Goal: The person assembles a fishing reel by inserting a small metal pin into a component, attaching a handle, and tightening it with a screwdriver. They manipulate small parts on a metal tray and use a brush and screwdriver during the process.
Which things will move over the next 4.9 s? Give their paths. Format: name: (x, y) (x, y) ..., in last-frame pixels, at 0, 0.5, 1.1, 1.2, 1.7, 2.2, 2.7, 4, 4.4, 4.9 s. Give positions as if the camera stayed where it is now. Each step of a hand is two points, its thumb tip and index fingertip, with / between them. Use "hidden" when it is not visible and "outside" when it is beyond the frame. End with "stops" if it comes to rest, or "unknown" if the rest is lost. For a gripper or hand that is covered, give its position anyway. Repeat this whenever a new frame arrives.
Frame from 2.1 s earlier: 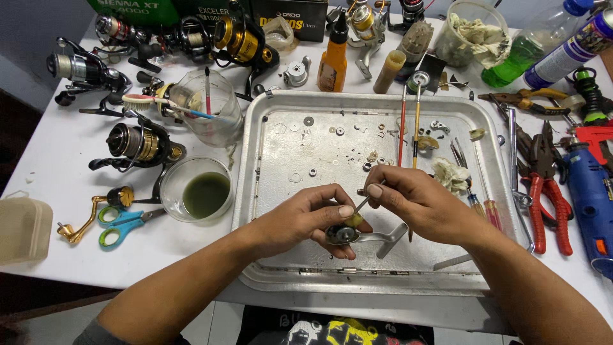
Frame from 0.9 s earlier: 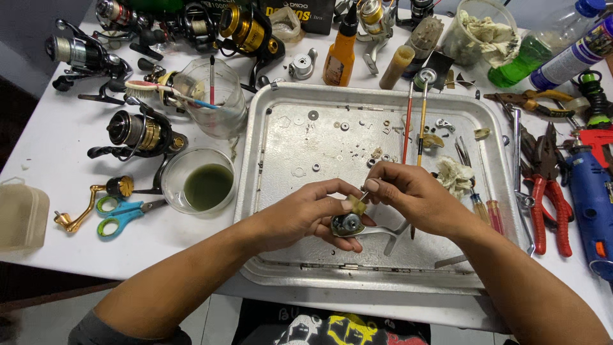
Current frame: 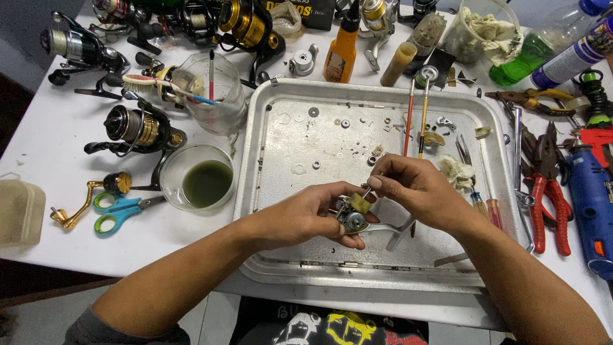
partly assembled silver fishing reel body with shaft: (354, 217) (354, 218) (353, 220) (354, 220) (358, 214) (357, 212) (360, 210) (351, 195) stops
left hand: (343, 233)/(374, 201) (341, 230)/(374, 204) (340, 231)/(375, 207) (341, 231)/(374, 208) (344, 230)/(372, 191) (346, 218)/(377, 189) (344, 222)/(375, 183) (335, 188)/(368, 163) (338, 198)/(371, 170) (336, 195)/(369, 170)
right hand: (370, 180)/(372, 189) (373, 184)/(376, 191) (372, 185)/(378, 196) (373, 185)/(381, 197) (382, 182)/(390, 194) (382, 181)/(390, 195) (384, 181)/(391, 193) (384, 194)/(391, 209) stops

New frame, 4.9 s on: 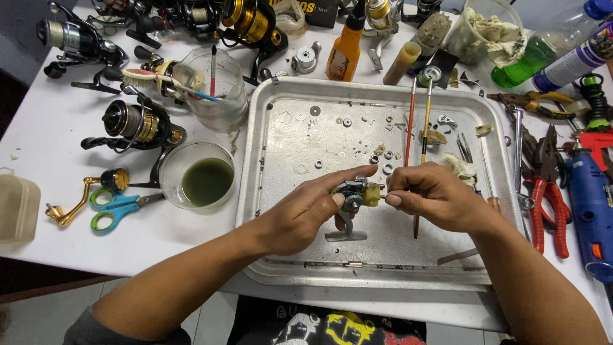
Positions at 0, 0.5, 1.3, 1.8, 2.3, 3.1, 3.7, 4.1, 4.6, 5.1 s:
left hand: (340, 195)/(373, 170) (338, 198)/(373, 171) (340, 197)/(378, 171) (340, 192)/(377, 178) (339, 190)/(378, 175) (336, 186)/(375, 166) (334, 195)/(377, 171) (333, 195)/(377, 174) (332, 200)/(376, 185) (332, 201)/(374, 187)
right hand: (387, 195)/(398, 208) (387, 191)/(392, 203) (382, 196)/(392, 210) (380, 201)/(392, 215) (382, 195)/(389, 209) (389, 193)/(389, 210) (395, 202)/(385, 216) (394, 205)/(386, 216) (386, 207)/(384, 218) (384, 208)/(386, 221)

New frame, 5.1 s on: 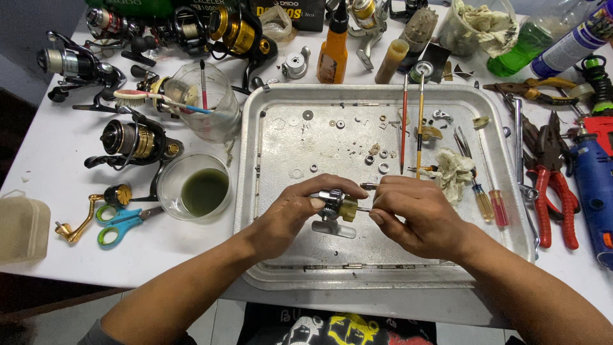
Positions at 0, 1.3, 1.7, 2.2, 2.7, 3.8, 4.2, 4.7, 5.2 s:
partly assembled silver fishing reel body with shaft: (332, 207) (341, 202) (346, 202) (344, 201) (348, 204) (363, 199) (364, 201) (365, 209) (367, 215)
left hand: (319, 206)/(362, 189) (322, 207)/(364, 171) (332, 215)/(366, 168) (327, 208)/(365, 171) (334, 206)/(370, 172) (344, 211)/(371, 170) (343, 212)/(372, 173) (343, 221)/(376, 179) (345, 225)/(381, 185)
right hand: (372, 210)/(377, 223) (377, 191)/(382, 208) (381, 185)/(384, 206) (381, 185)/(384, 208) (382, 188)/(387, 205) (385, 173)/(381, 190) (387, 177)/(382, 194) (392, 185)/(390, 203) (396, 191)/(399, 207)

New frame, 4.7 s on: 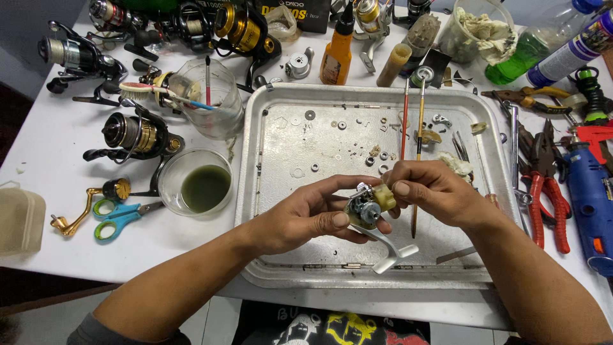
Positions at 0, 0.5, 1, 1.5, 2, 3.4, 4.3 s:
left hand: (348, 218)/(380, 179) (350, 222)/(385, 185) (353, 216)/(382, 180) (349, 209)/(375, 178) (345, 194)/(376, 186) (348, 226)/(377, 185) (349, 208)/(369, 171)
right hand: (394, 186)/(392, 203) (398, 192)/(400, 207) (390, 196)/(402, 213) (387, 200)/(409, 211) (385, 191)/(404, 203) (388, 189)/(389, 197) (378, 202)/(386, 202)

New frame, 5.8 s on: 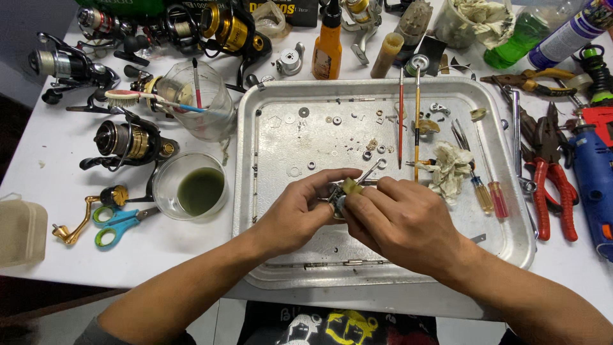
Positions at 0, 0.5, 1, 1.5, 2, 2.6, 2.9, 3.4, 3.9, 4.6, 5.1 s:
partly assembled silver fishing reel body with shaft: (344, 197) (340, 198) (341, 198) (344, 199) (344, 199) (347, 199) (348, 198) (351, 199) (353, 199) (350, 201) (356, 204)
left hand: (331, 208)/(362, 175) (333, 208)/(359, 177) (333, 205)/(360, 173) (336, 210)/(362, 173) (335, 208)/(363, 173) (340, 211)/(363, 176) (339, 210)/(363, 175) (346, 211)/(361, 169) (345, 211)/(365, 170) (332, 200)/(362, 167) (338, 210)/(365, 174)
right hand: (346, 206)/(356, 204) (347, 208)/(346, 202) (343, 203)/(359, 209) (350, 202)/(367, 207) (348, 201)/(370, 212) (359, 207)/(350, 199) (354, 201)/(370, 208) (361, 200)/(375, 210) (371, 207)/(367, 205) (384, 189)/(372, 171) (389, 186)/(382, 190)

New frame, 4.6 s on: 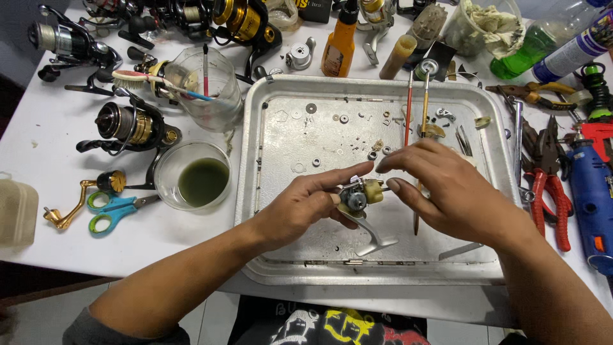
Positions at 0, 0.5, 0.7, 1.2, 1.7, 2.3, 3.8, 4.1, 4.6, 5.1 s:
partly assembled silver fishing reel body with shaft: (357, 199) (363, 202) (365, 204) (368, 204) (367, 196) (366, 196) (359, 184) (358, 183) (358, 182) (359, 187)
left hand: (340, 196)/(372, 166) (347, 207)/(375, 173) (349, 209)/(377, 176) (350, 208)/(377, 170) (346, 199)/(371, 162) (347, 194)/(373, 164) (341, 177)/(362, 161) (340, 176)/(360, 160) (342, 178)/(360, 160) (343, 182)/(365, 159)
right hand: (392, 189)/(380, 170) (396, 186)/(388, 190) (397, 185)/(389, 195) (396, 187)/(394, 197) (394, 184)/(396, 195) (390, 187)/(390, 199) (386, 186)/(382, 182) (383, 187)/(386, 184) (385, 183)/(386, 179) (388, 181)/(387, 175)

